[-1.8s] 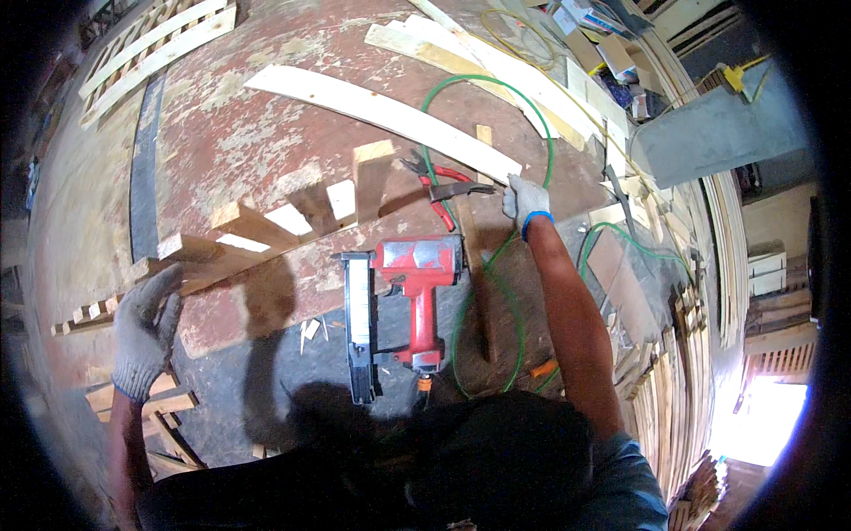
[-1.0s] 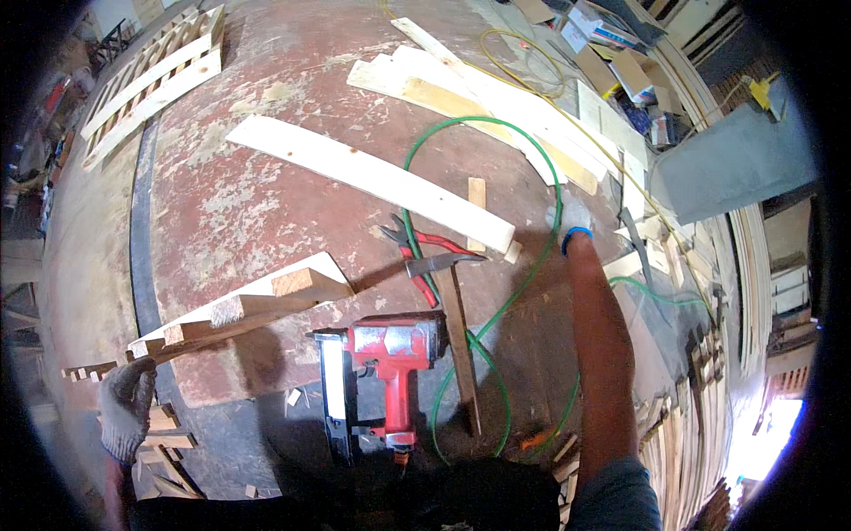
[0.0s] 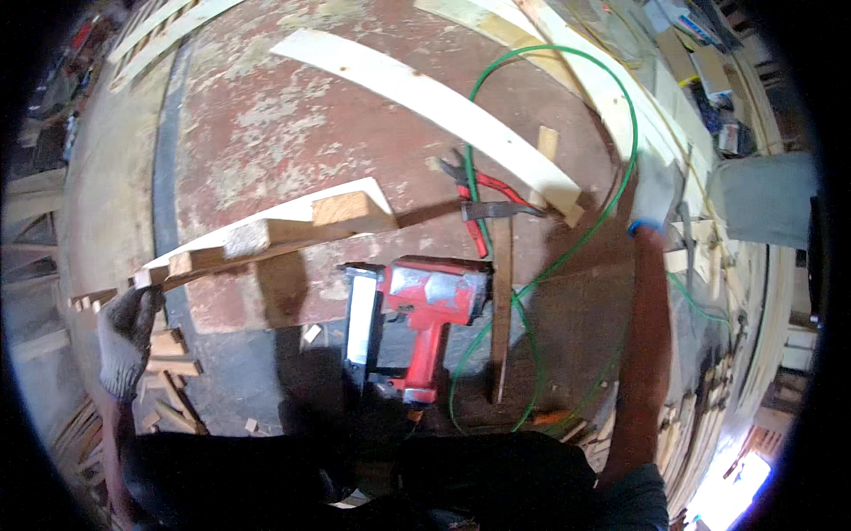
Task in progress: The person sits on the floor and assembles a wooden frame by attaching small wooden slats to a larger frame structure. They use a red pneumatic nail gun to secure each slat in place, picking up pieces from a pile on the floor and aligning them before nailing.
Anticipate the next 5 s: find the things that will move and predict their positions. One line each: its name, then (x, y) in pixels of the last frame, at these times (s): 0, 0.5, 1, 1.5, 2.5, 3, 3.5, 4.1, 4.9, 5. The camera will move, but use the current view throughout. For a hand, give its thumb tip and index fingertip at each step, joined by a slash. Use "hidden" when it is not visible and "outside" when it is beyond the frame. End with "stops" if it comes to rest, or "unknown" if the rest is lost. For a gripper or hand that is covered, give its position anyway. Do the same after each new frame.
slatted wooden frame: (233, 252) (251, 236) (239, 247) (216, 254) (196, 285) (216, 274) (294, 282) stops
long pale wooden rail: (585, 60) (568, 101) (554, 80) (636, 185) (221, 158) (221, 187) (175, 216) (153, 228) (142, 233) (142, 228)
left hand: (147, 299)/(152, 292) (146, 284)/(152, 280) (152, 285)/(156, 276) (159, 280)/(160, 273) (170, 277)/(174, 270) (172, 287)/(175, 270) (253, 264)/(246, 171) (262, 249)/(269, 171) (240, 245)/(242, 169) (257, 243)/(260, 156)
right hand: (635, 158)/(640, 158) (601, 226)/(611, 217) (579, 207)/(591, 202) (614, 333)/(628, 329) (389, 85)/(426, 110) (328, 127)/(368, 123) (283, 131)/(336, 124) (368, 212)/(376, 212) (364, 164)/(360, 186) (364, 157)/(358, 183)

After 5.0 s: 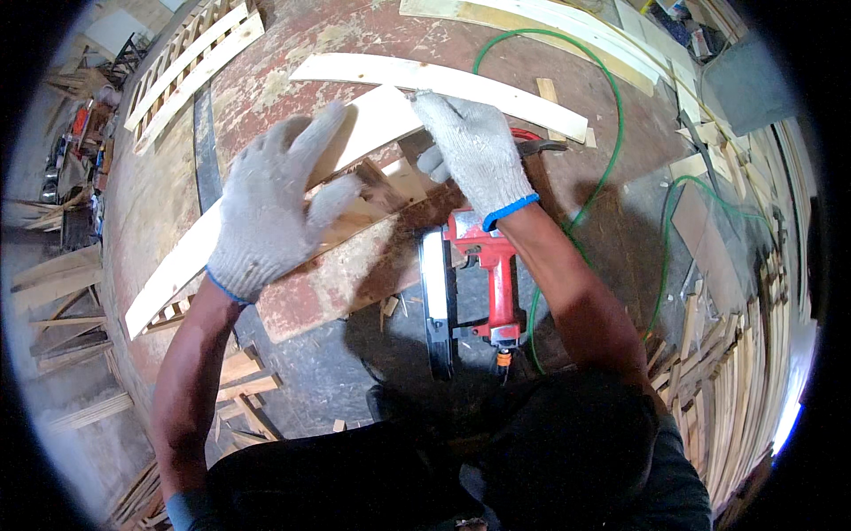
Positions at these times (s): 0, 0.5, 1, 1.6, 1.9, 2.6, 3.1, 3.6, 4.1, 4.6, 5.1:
long pale wooden rail: (210, 228) (227, 219) (226, 210) (229, 211) (229, 214) (237, 210) (224, 222) (219, 222) (217, 227) stops
red pneumatic nail gun: (492, 259) (492, 259) (492, 259) (492, 259) (492, 259) (493, 257) (614, 190) (581, 98) (510, 68) (488, 55) (492, 59)
left hand: (345, 177)/(341, 106) (376, 162)/(373, 96) (374, 158)/(376, 93) (372, 157)/(375, 94) (370, 151)/(379, 90) (374, 153)/(376, 90) (384, 152)/(373, 90) (389, 149)/(374, 90) (398, 149)/(378, 90) (399, 147)/(375, 85) (396, 146)/(362, 98)
right hand: (418, 94)/(413, 127) (447, 105)/(419, 126) (442, 108)/(420, 131) (453, 134)/(426, 108) (454, 148)/(428, 109) (491, 291)/(488, 290) (616, 253)/(606, 231) (667, 148)/(683, 188) (637, 84)/(664, 134) (611, 48)/(624, 82) (631, 57)/(656, 101)

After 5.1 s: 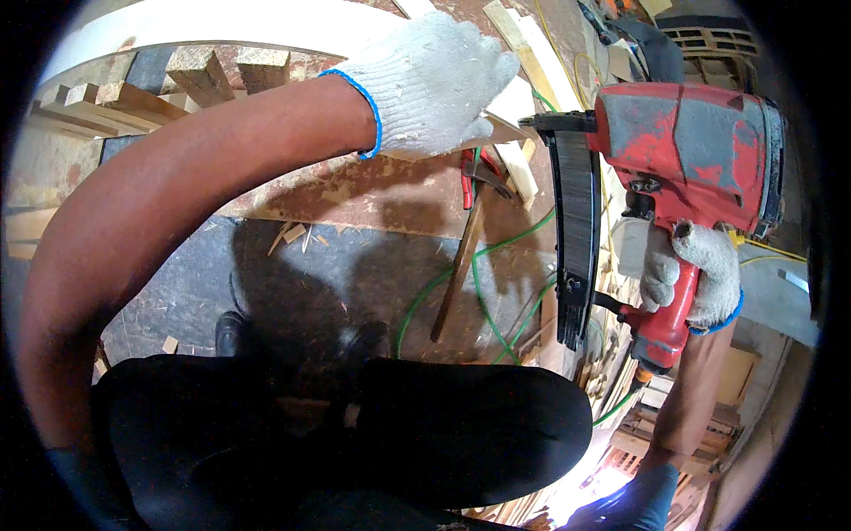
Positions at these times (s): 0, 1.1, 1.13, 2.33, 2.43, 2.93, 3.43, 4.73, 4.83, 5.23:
slatted wooden frame: (206, 82) (206, 82) (206, 82) (206, 82) (206, 82) (245, 100) (206, 98) (189, 120) (188, 121) (197, 118)
long pale wooden rail: (246, 21) (294, 22) (300, 19) outside outside outside (216, 0) (194, 34) (191, 36) (195, 29)
red pneumatic nail gun: (672, 199) (504, 289) (498, 292) (479, 295) stops
left hand: (478, 116)/(492, 62) (472, 112)/(493, 49) (467, 110)/(491, 47) (537, 86)/(538, 40) (519, 55)/outside (46, 126)/(56, 112) (72, 102)/(78, 98) (91, 113)/(86, 70) (90, 114)/(86, 72) (99, 111)/(92, 71)
right hand: (685, 234)/(671, 249) (496, 305)/(512, 297) (490, 308)/(509, 296) (494, 161)/(483, 145) (504, 138)/(495, 123) (492, 48)/(494, 33) outside outside outside outside

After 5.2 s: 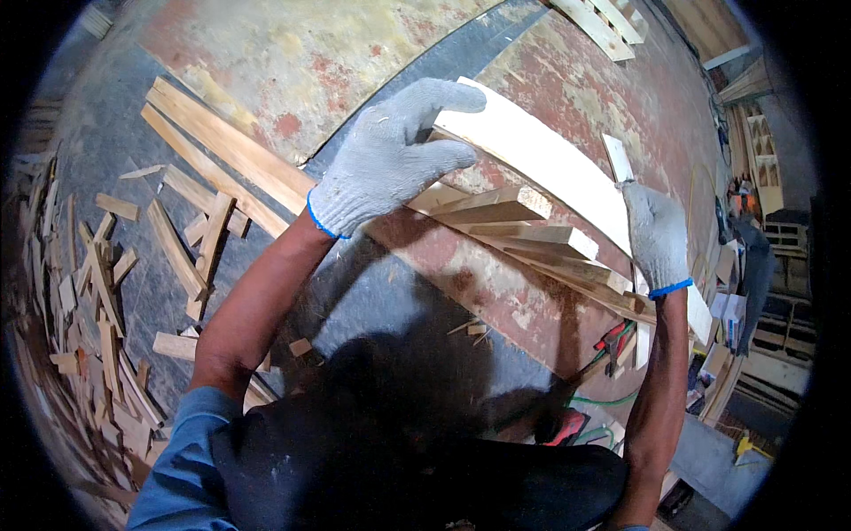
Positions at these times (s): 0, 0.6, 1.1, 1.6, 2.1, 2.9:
long pale wooden rail: (565, 173) (560, 186) (554, 183) (560, 176) (583, 202) (545, 171)
red pneumatic nail gun: (565, 427) (565, 427) (565, 427) (562, 432) (576, 424) (700, 333)
left hand: (457, 156)/(471, 107) (450, 186)/(463, 131) (425, 166)/(434, 116) (333, 119)/(339, 100) (411, 153)/(417, 103) (442, 187)/(463, 133)
right hand: (627, 190)/(627, 204) (622, 205)/(619, 208) (663, 221)/(664, 212) (564, 438)/(564, 445) (584, 439)/(586, 438) (721, 379)/(702, 380)

